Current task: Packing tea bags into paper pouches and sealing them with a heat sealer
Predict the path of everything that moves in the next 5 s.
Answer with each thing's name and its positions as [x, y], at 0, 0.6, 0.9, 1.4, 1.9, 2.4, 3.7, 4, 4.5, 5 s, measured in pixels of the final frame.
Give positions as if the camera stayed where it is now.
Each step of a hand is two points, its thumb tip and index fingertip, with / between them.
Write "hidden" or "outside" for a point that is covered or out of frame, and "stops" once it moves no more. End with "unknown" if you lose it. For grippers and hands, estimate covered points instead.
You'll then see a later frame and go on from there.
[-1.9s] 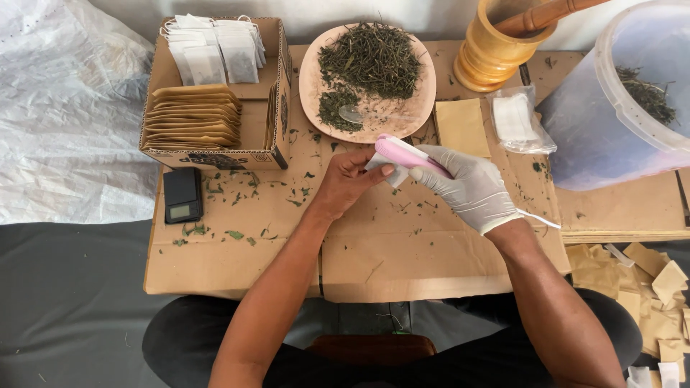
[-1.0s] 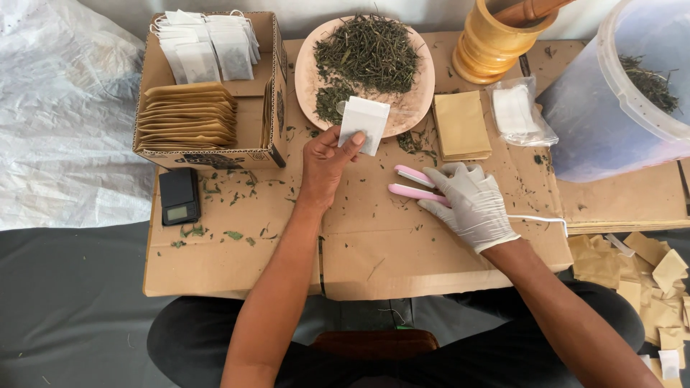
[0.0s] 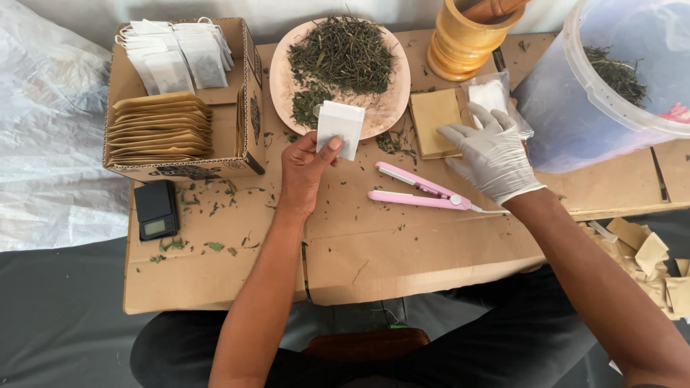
white tea bag: [340, 130] [341, 131] [343, 131] [350, 138] [359, 152] [370, 159] [379, 151] [383, 151] [405, 206] [402, 200]
brown paper pouch: [437, 121] [445, 124] [458, 113] [483, 75] [394, 140] [365, 190] [357, 165] [367, 158] [387, 169] [386, 150]
left hand: [340, 141]/[339, 138] [343, 143]/[341, 138] [342, 143]/[342, 138] [345, 153]/[349, 138] [357, 165]/[359, 148] [367, 168]/[366, 164] [366, 160]/[358, 177] [378, 158]/[357, 168] [379, 162]/[367, 173] [377, 170]/[362, 179]
right hand: [448, 162]/[445, 131] [461, 149]/[458, 146] [487, 130]/[473, 128] [527, 79]/[508, 76] [421, 120]/[410, 118] [393, 150]/[378, 144] [376, 180]/[382, 165] [382, 164]/[382, 164] [374, 176]/[383, 183] [388, 172]/[397, 170]

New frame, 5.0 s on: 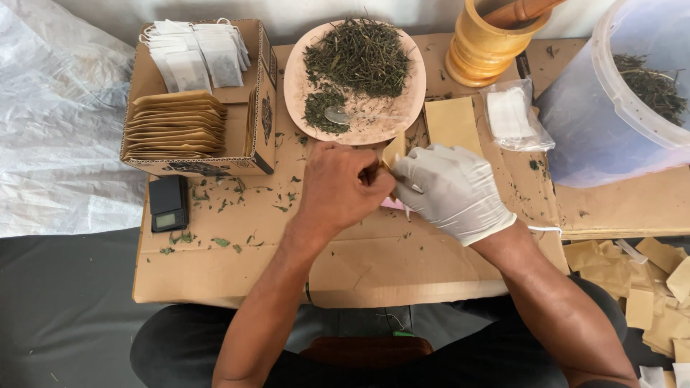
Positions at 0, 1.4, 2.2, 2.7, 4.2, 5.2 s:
white tea bag: [406, 209] [417, 229] [414, 228] [445, 141] [391, 147] [386, 169]
brown paper pouch: [390, 157] [406, 192] [399, 198] [378, 179] [373, 172] [370, 175]
left hand: [382, 177]/[366, 185] [422, 230]/[426, 154] [420, 231]/[417, 156] [400, 202]/[378, 147] [400, 200]/[366, 131] [392, 190]/[370, 138]
right hand: [394, 179]/[403, 177] [411, 192]/[410, 191] [402, 193]/[412, 192] [446, 144]/[451, 135] [397, 160]/[395, 151] [391, 178]/[383, 167]

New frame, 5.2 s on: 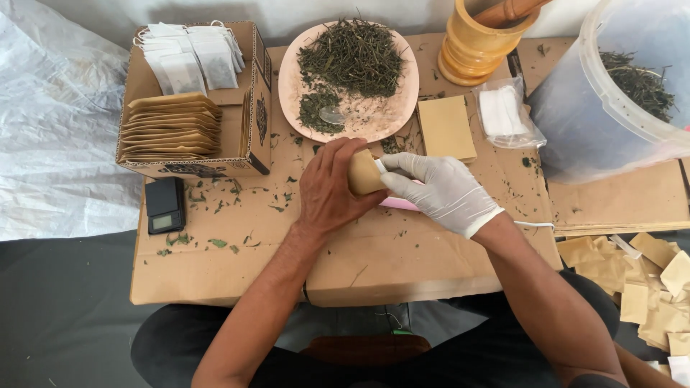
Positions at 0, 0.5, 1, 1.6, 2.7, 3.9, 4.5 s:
brown paper pouch: [365, 174] [365, 176] [364, 169] [360, 166] [376, 174] [379, 181] [375, 202]
left hand: [388, 188]/[364, 137] [385, 187]/[367, 145] [388, 191]/[358, 137] [317, 152]/[339, 181] [372, 193]/[382, 184] [372, 181]/[367, 184] [361, 179]/[357, 186]
right hand: [386, 176]/[377, 165] [373, 198]/[375, 183] [374, 182]/[370, 176] [392, 179]/[383, 165] [380, 195]/[377, 173] [373, 199]/[390, 201] [374, 180]/[380, 186]

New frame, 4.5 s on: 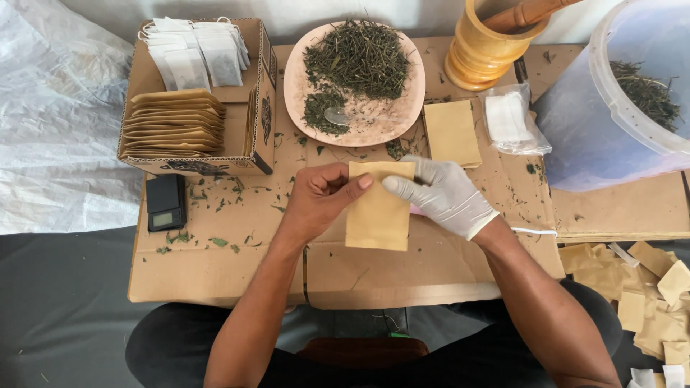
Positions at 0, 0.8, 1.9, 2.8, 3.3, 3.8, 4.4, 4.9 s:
pink heat sealer: [415, 210] [415, 210] [415, 210] [415, 210] [416, 199] [431, 182] [381, 172] [372, 162]
brown paper pouch: [379, 205] [371, 217] [363, 222] [354, 181] [339, 169] [351, 174] stops
left hand: [366, 182]/[362, 188] [350, 176]/[354, 162] [351, 183]/[368, 180] [349, 194]/[349, 178] [335, 180]/[334, 172] [344, 186]/[350, 162] [358, 188]/[358, 172] [354, 187]/[354, 172]
right hand: [379, 183]/[384, 188] [389, 179]/[379, 171] [378, 192]/[378, 184] [399, 173]/[404, 150] [419, 218]/[430, 175] [442, 208]/[447, 166] [388, 193]/[395, 156] [383, 183]/[384, 151]

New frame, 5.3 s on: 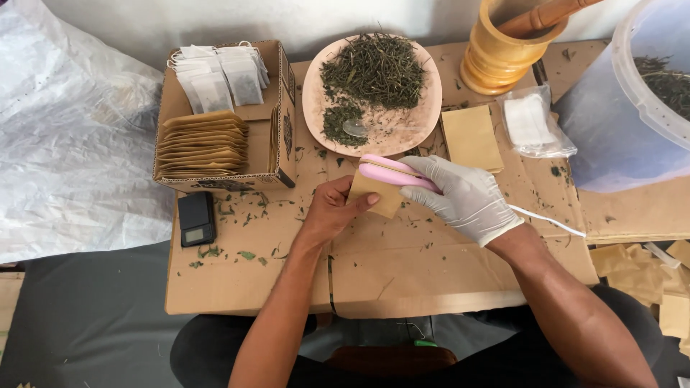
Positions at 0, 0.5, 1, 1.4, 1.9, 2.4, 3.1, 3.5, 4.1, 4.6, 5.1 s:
pink heat sealer: [401, 174] [398, 176] [403, 175] [417, 162] [429, 162] [430, 164] [427, 162] [428, 161] [419, 159] [416, 164] [415, 163]
brown paper pouch: [378, 190] [375, 196] [378, 193] [387, 181] [393, 180] [392, 181] [392, 181] [391, 181] [389, 181] stops
left hand: [378, 199]/[377, 185] [373, 196]/[373, 180] [379, 202]/[375, 174] [381, 204]/[378, 182] [376, 209]/[380, 203] [382, 208]/[386, 198] stops
right hand: [407, 191]/[404, 163] [401, 193]/[399, 164] [404, 191]/[405, 165] [425, 174]/[416, 159] [439, 168]/[424, 163] [438, 166]/[424, 166] [433, 166]/[420, 163] [436, 165]/[422, 159] [419, 170]/[422, 147] [419, 178]/[423, 152] [418, 177]/[421, 150]

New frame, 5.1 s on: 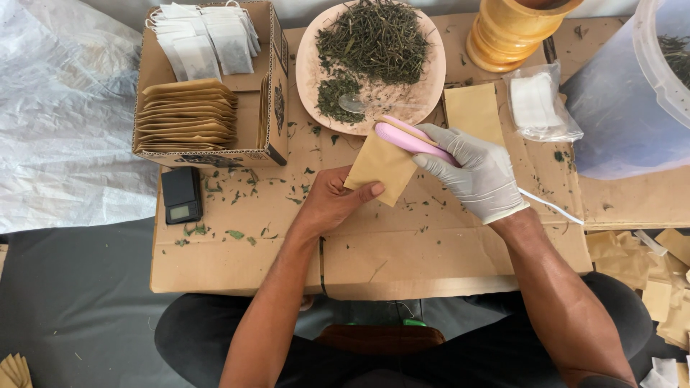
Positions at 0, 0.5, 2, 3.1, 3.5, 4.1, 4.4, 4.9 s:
pink heat sealer: [415, 143] [415, 142] [415, 142] [412, 147] [408, 151] [404, 154] stops
brown paper pouch: [384, 165] [384, 164] [383, 165] [381, 168] [377, 174] stops
left hand: [379, 187]/[384, 181] [382, 190]/[386, 177] [383, 192]/[388, 178] [381, 186]/[383, 189] [378, 190]/[376, 194] [383, 192]/[385, 192] [385, 192]/[388, 191] [380, 192]/[382, 195]
right hand: [418, 158]/[422, 129] [418, 155]/[421, 126] [419, 156]/[422, 126] [414, 161]/[415, 131] [411, 167]/[412, 138] stops

